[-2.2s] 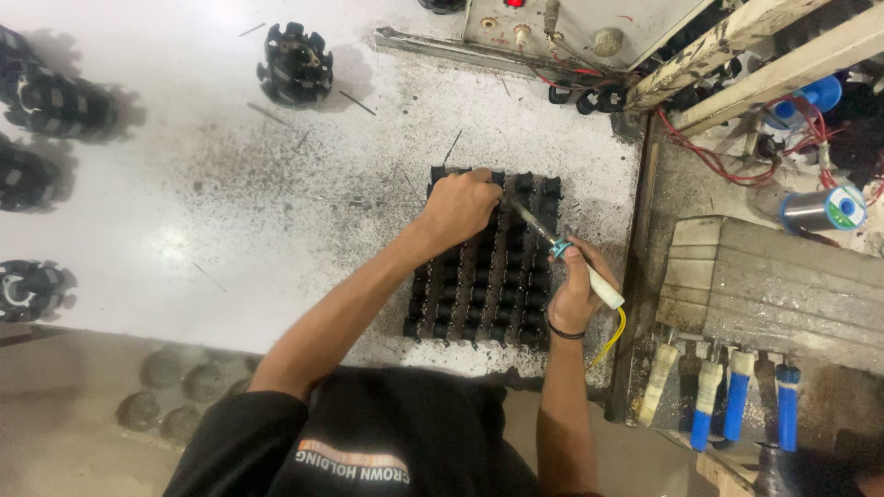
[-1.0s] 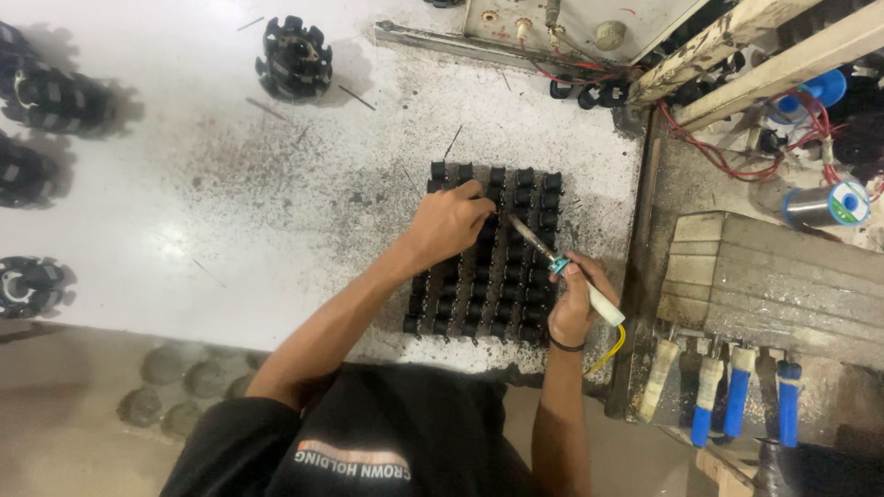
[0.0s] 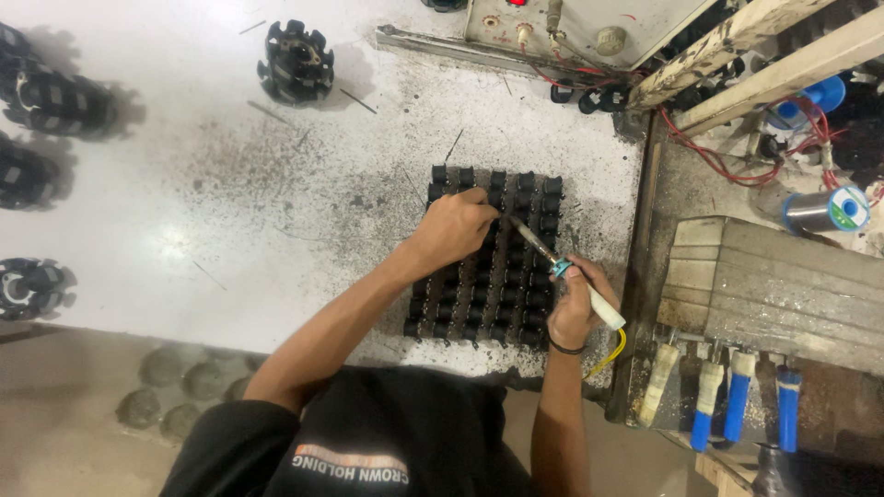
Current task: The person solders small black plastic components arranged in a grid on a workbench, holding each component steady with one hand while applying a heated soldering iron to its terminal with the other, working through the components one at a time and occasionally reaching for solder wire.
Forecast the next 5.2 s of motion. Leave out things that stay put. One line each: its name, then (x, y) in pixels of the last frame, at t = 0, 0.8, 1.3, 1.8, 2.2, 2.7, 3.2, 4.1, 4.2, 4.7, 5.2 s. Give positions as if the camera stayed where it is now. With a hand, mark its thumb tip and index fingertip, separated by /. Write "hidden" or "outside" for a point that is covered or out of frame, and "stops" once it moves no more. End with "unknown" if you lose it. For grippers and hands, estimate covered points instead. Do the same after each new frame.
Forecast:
soldering iron with white handle and teal collar: (562, 268) (576, 281) (553, 289) (553, 291) (553, 290) (558, 289) (553, 314) (548, 316) (556, 314) (549, 314) (553, 337)
thin strand of solder wire: hidden hidden (411, 256) (410, 255) (411, 255) (415, 252) (400, 278) (404, 280) (403, 280) (404, 273) (399, 296)
left hand: (487, 220)/(496, 215) (488, 215)/(485, 206) (487, 241)/(487, 238) (484, 241)/(495, 233) (483, 241)/(496, 236) (489, 235)/(493, 229) (476, 264)/(484, 257) (479, 267)/(489, 259) (479, 268)/(487, 260) (483, 263)/(486, 256) (475, 286)/(483, 273)
right hand: (575, 268)/(572, 256) (590, 285)/(587, 274) (565, 290)/(563, 279) (565, 291)/(565, 281) (566, 294)/(564, 280) (567, 290)/(568, 278) (566, 318)/(565, 305) (561, 319)/(560, 306) (568, 319)/(565, 306) (562, 318)/(560, 304) (564, 341)/(564, 328)

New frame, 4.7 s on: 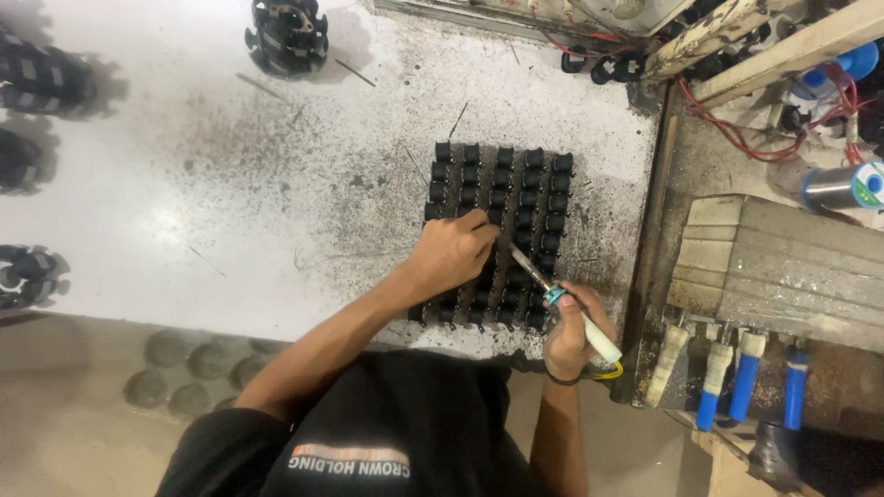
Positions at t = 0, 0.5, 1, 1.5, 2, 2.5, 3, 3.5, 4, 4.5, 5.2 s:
soldering iron with white handle and teal collar: (555, 294) (558, 318) (553, 319) (550, 320) (556, 317) (555, 316) (550, 318) (558, 338) (551, 340) stops
thin strand of solder wire: (406, 254) (402, 278) (400, 278) (399, 276) (398, 275) (403, 262) (401, 259) (395, 294) (404, 283) stops
left hand: (487, 243)/(491, 236) (479, 267)/(488, 254) (483, 271)/(491, 262) (480, 271)/(492, 258) (481, 269)/(486, 261) (486, 264)/(488, 256) (488, 265)/(487, 257) (475, 290)/(483, 279) (474, 300)/(483, 287) (479, 291)/(483, 283) (477, 289)/(482, 280)
right hand: (568, 299)/(566, 285) (570, 322)/(570, 308) (565, 323)/(564, 309) (560, 325)/(560, 309) (570, 324)/(574, 309) (569, 322)/(566, 305) (559, 323)/(561, 307) (569, 344)/(569, 328) (565, 346)/(561, 330) (560, 346)/(561, 330) (556, 350)/(558, 332)

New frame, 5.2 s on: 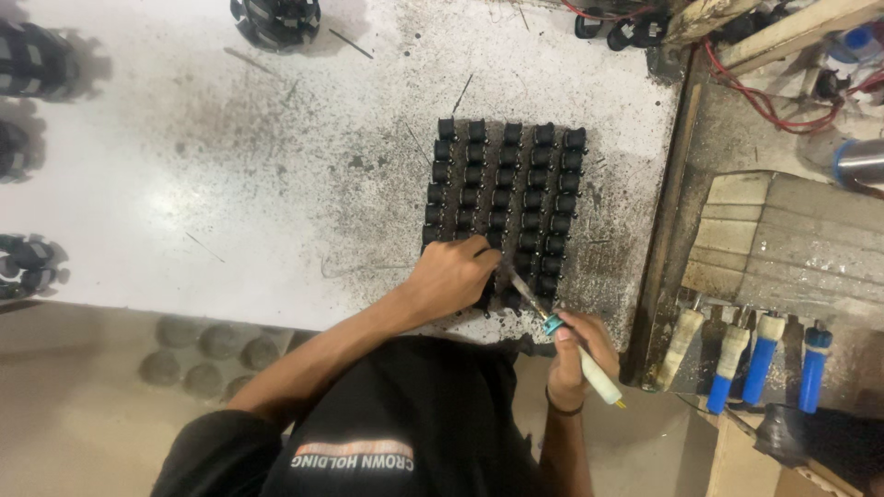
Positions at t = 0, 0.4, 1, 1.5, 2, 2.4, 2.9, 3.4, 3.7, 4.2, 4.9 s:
soldering iron with white handle and teal collar: (552, 324) (565, 351) (548, 351) (549, 351) (555, 350) (554, 348) (570, 354) (547, 375) stops
thin strand of solder wire: (403, 268) (395, 285) (403, 281) (399, 288) (400, 285) (400, 282) (404, 278) (389, 311) (388, 313) stops
left hand: (484, 271)/(489, 262) (473, 293)/(484, 275) (469, 306)/(488, 285) (470, 306)/(484, 288) (474, 303)/(485, 287) (470, 297)/(481, 289) (477, 293)/(477, 289) (461, 325)/(476, 307) stops
right hand: (565, 332)/(567, 314) (580, 358)/(581, 339) (560, 355)/(559, 338) (563, 355)/(562, 339) (565, 358)/(566, 338) (567, 356)/(567, 337) (588, 364)/(586, 348) (559, 380)/(558, 363) stops

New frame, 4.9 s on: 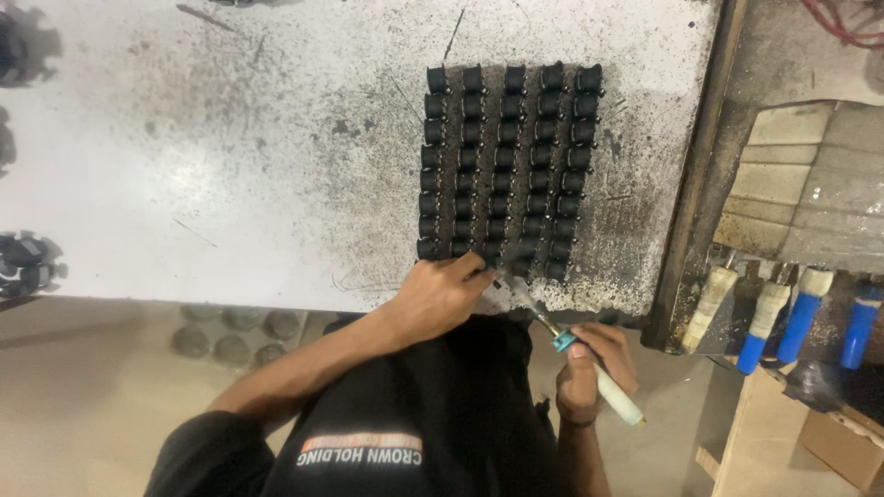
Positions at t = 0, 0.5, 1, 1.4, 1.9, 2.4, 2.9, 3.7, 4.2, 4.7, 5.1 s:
soldering iron with white handle and teal collar: (565, 341) (560, 339) (597, 338) (560, 370) (554, 365) (547, 363) (552, 363) (610, 349) (572, 353) stops
thin strand of solder wire: (395, 289) (399, 281) (397, 279) (392, 284) (405, 276) (407, 273) (405, 273) (417, 267) (415, 269) (417, 271) (416, 277)
left hand: (477, 286)/(491, 272) (474, 287)/(490, 273) (483, 289)/(488, 273) (469, 299)/(484, 285) (479, 303)/(487, 292) (482, 299)/(489, 289) (480, 295)/(487, 279) (493, 291)/(515, 269) stops
right hand: (576, 347)/(578, 330) (573, 344)/(576, 328) (616, 348)/(613, 329) (558, 377)/(575, 362) (551, 369)/(571, 357) (548, 366)/(566, 358) (553, 366)/(569, 356) (628, 361)/(627, 342) (582, 361)/(586, 346) stops

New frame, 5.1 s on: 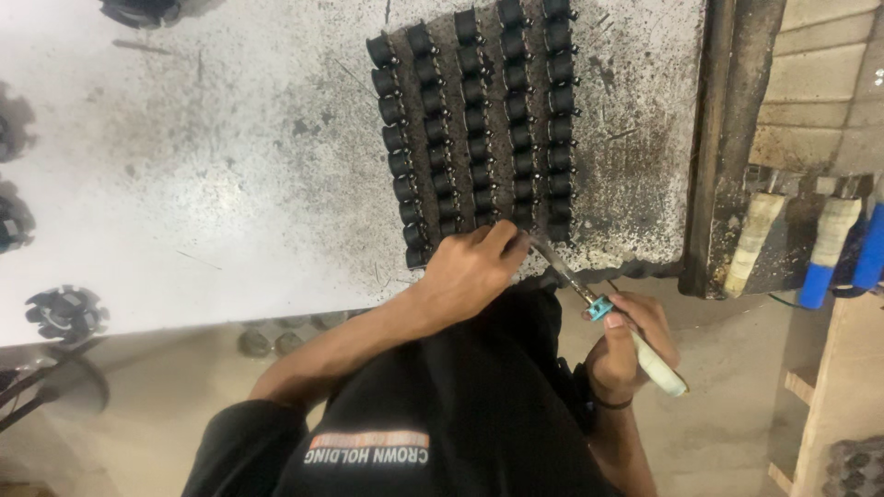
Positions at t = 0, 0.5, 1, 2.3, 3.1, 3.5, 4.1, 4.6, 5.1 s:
soldering iron with white handle and teal collar: (599, 308) (595, 313) (604, 310) (602, 286) (601, 287) (605, 288) (616, 265) (607, 259) (613, 254)
thin strand of solder wire: (421, 260) (420, 260) (421, 251) (421, 242) (423, 245) (422, 242) (415, 217) (422, 227) (426, 228)
left hand: (506, 262)/(522, 237) (510, 261)/(519, 241) (505, 259)/(519, 238) (509, 244)/(521, 219) (508, 241)/(521, 215) (510, 240)/(522, 218) (509, 211)/(525, 177) (507, 216)/(521, 187) (514, 207)/(524, 187)
right hand: (612, 318)/(614, 299) (606, 322)/(613, 304) (615, 320)/(619, 300) (616, 292)/(618, 277) (616, 295)/(620, 276) (619, 295)/(622, 274) (631, 275)/(632, 255) (618, 268)/(625, 249) (625, 258)/(630, 240)

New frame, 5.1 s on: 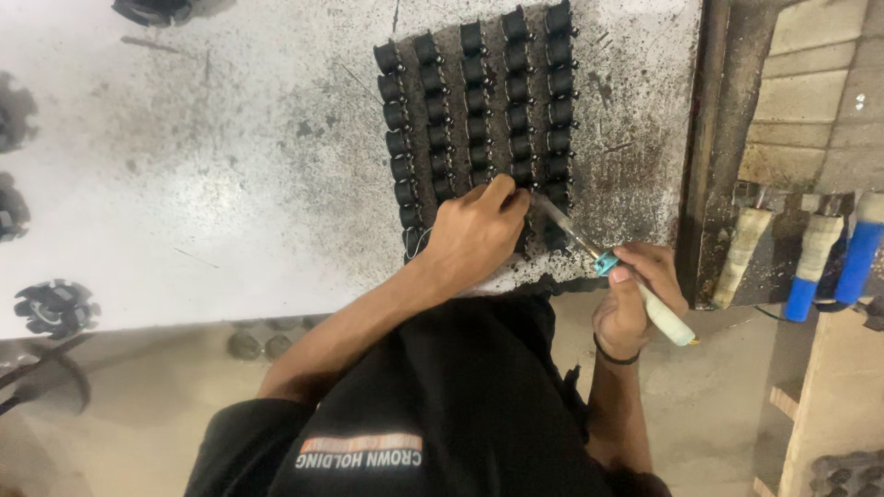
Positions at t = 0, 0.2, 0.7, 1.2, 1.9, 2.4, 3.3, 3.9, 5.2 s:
soldering iron with white handle and teal collar: (606, 264) (609, 262) (611, 266) (598, 267) (597, 268) (684, 247) (553, 232) (686, 223) (608, 233)
thin strand of solder wire: (424, 233) (425, 236) (426, 239) (424, 233) (428, 234) (480, 201) (426, 208) (516, 150) (422, 218)
left hand: (511, 215)/(522, 196) (507, 220)/(525, 192) (508, 221)/(522, 194) (509, 216)/(521, 194) (511, 212)/(523, 193) (512, 198)/(512, 182) (353, 138)/(362, 138) (495, 164)/(506, 153) (513, 183)/(524, 170)
right hand: (618, 269)/(623, 251) (621, 269)/(625, 248) (621, 273)/(627, 254) (610, 275)/(616, 255) (605, 277)/(612, 257) (748, 311)/(701, 230) (479, 264)/(520, 269) (694, 303)/(707, 206) (618, 241)/(616, 213)

